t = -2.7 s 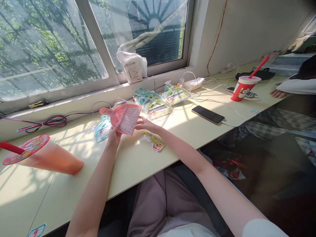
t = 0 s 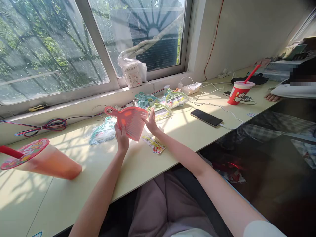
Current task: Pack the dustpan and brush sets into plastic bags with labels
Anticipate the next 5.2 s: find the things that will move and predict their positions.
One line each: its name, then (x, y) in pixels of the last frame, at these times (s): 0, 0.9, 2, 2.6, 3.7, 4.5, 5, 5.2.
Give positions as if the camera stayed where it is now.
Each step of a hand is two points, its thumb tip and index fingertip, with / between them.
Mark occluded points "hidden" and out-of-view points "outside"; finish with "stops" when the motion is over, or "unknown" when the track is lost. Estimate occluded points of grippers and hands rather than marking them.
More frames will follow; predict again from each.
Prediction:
pink dustpan: (131, 122) (133, 123) (133, 123) (138, 132) (141, 144) (144, 144) (142, 142) (140, 136)
pink brush with white bristles: hidden (138, 128) (137, 126) (172, 127) (142, 144) (144, 143) (142, 142) (139, 137)
left hand: (124, 124)/(122, 120) (132, 131)/(130, 121) (133, 125)/(130, 116) (124, 128)/(125, 126) (131, 133)/(132, 140) (138, 132)/(137, 134) (137, 130)/(136, 132) (137, 133)/(137, 134)
right hand: (142, 116)/(146, 108) (135, 124)/(139, 121) (135, 121)/(138, 121) (165, 121)/(169, 124) (136, 136)/(138, 132) (134, 132)/(143, 132) (135, 129)/(138, 126) (141, 119)/(139, 122)

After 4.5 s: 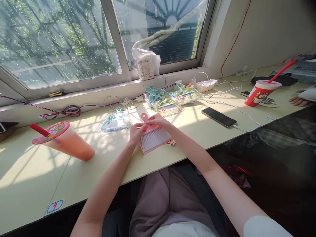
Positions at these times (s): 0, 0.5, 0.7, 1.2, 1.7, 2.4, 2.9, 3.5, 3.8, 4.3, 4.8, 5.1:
pink dustpan: (153, 136) (150, 134) (149, 129) (136, 117) (139, 118) (140, 118) (142, 115) (141, 126) (144, 119) (147, 116) (144, 119) (143, 120)
pink brush with white bristles: (153, 135) (150, 134) (148, 129) (138, 117) (140, 118) (138, 118) (141, 115) (140, 126) (143, 118) (146, 117) (143, 119) (141, 119)
colorful paper label: (171, 142) (171, 142) (171, 142) (172, 133) (172, 133) (152, 119) (147, 118) (145, 126) (147, 120) (150, 118) (146, 121) (144, 121)
clear plastic bag: (115, 126) (115, 126) (115, 126) (115, 126) (115, 126) (115, 126) (115, 126) (117, 131) (113, 117) (117, 114) (117, 117) (120, 116)
left hand: (148, 124)/(146, 126) (148, 122)/(146, 124) (147, 125)/(146, 126) (136, 121)/(132, 117) (140, 122)/(135, 117) (144, 125)/(136, 118) (134, 116)/(134, 115) (119, 133)/(118, 133) (117, 122)/(116, 123) (119, 120)/(120, 121) (121, 121)/(123, 121) (122, 121)/(125, 122)
right hand: (144, 124)/(152, 125) (145, 121)/(147, 118) (151, 112)/(149, 114) (162, 136)/(151, 127) (155, 132)/(152, 127) (150, 117)/(154, 107) (147, 119)/(150, 116) (148, 128)/(147, 123) (148, 122)/(150, 118) (151, 120)/(152, 115) (150, 122)/(150, 117) (148, 122)/(149, 117)

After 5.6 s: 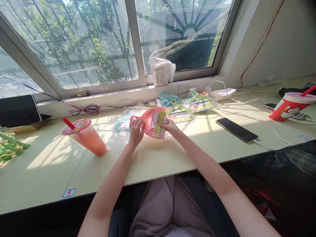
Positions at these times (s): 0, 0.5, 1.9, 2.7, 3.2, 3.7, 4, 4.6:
pink dustpan: (153, 122) (154, 118) (154, 117) (153, 115) (153, 120) (155, 120) (158, 118) (145, 119)
pink brush with white bristles: (152, 122) (153, 118) (153, 116) (152, 114) (153, 119) (155, 119) (157, 118) (145, 118)
colorful paper label: (158, 124) (158, 122) (162, 122) (165, 118) (165, 122) (166, 124) (169, 122) (143, 126)
clear plastic bag: (141, 117) (148, 116) (153, 119) (153, 116) (153, 121) (155, 121) (158, 120) (145, 121)
left hand: (144, 125)/(145, 126) (130, 117)/(113, 117) (156, 128)/(151, 120) (148, 125)/(147, 122) (145, 129)/(145, 128) (148, 130)/(146, 134) (151, 127)/(146, 117) (133, 122)/(134, 120)
right hand: (157, 126)/(160, 121) (158, 123)/(161, 118) (161, 117)/(163, 116) (158, 121)/(157, 117) (161, 118)/(161, 119) (160, 123)/(164, 112) (164, 121)/(165, 117) (153, 128)/(157, 119)

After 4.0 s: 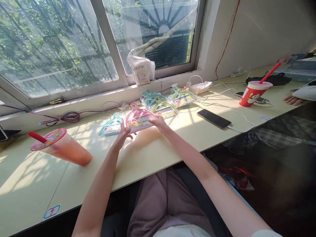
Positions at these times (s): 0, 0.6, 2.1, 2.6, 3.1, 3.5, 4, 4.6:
pink dustpan: (139, 119) (126, 122) (113, 121) (117, 120) stops
pink brush with white bristles: (139, 118) (126, 121) (113, 120) (117, 119) stops
colorful paper label: (141, 123) (114, 131) (110, 124) (121, 121) stops
clear plastic bag: (140, 120) (125, 124) (113, 122) (118, 121) stops
green dustpan: (163, 109) (163, 109) (163, 109) (162, 110) (160, 112) (145, 117) (135, 114) (139, 116)
green brush with gray bristles: (163, 108) (163, 108) (163, 108) (162, 109) (160, 111) (145, 116) (136, 114) (139, 116)
colorful paper label: (166, 114) (166, 114) (166, 114) (162, 115) (161, 117) (149, 123) (143, 118) (147, 119)
clear plastic bag: (164, 111) (164, 111) (164, 111) (163, 112) (160, 113) (146, 119) (137, 115) (138, 115)
left hand: (135, 129)/(130, 119) (116, 126)/(117, 124) (109, 127)/(100, 124) (117, 125)/(117, 119) (123, 123)/(124, 122) (139, 121)/(139, 119) (133, 121)/(130, 119) (138, 123)/(136, 120)
right hand: (149, 121)/(150, 117) (137, 129)/(142, 119) unknown

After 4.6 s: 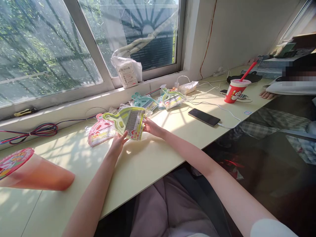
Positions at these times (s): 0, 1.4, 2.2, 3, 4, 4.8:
green dustpan: (129, 122) (135, 119) (124, 126) (138, 130) (135, 142) (138, 139)
green brush with gray bristles: (129, 122) (136, 119) (125, 126) (141, 131) (164, 126) (163, 127)
colorful paper label: (138, 125) (145, 123) (161, 118) (179, 123) stops
clear plastic bag: (127, 121) (98, 130) (95, 132) stops
left hand: (128, 130)/(126, 127) (94, 128)/(94, 127) (115, 128)/(115, 130) (134, 132)/(132, 129) (126, 136)/(123, 141) (124, 136)/(124, 138)
right hand: (140, 122)/(139, 119) (144, 118)/(146, 115) (164, 118)/(161, 113) (139, 125)/(143, 125) (160, 119)/(162, 118) (159, 122)/(161, 120)

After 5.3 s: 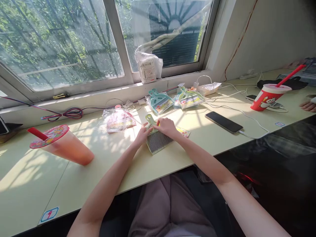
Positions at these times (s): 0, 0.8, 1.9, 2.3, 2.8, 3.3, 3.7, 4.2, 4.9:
green dustpan: (157, 138) (159, 139) (144, 123) (148, 123) (145, 118) (147, 117) (152, 115) (146, 121) (150, 120)
green brush with gray bristles: (157, 136) (159, 137) (146, 123) (149, 122) (145, 117) (147, 116) (152, 114) (146, 120) (149, 120)
colorful paper label: (184, 132) hidden hidden (157, 123) (153, 121) (154, 121) (159, 118) (153, 123) (156, 123)
left hand: (153, 127)/(152, 126) (154, 128)/(155, 127) (143, 125)/(138, 118) (146, 125)/(142, 120) (148, 125)/(140, 117) (146, 123)/(139, 117) (124, 124)/(120, 120) (127, 128)/(126, 129) (126, 125)/(128, 125)

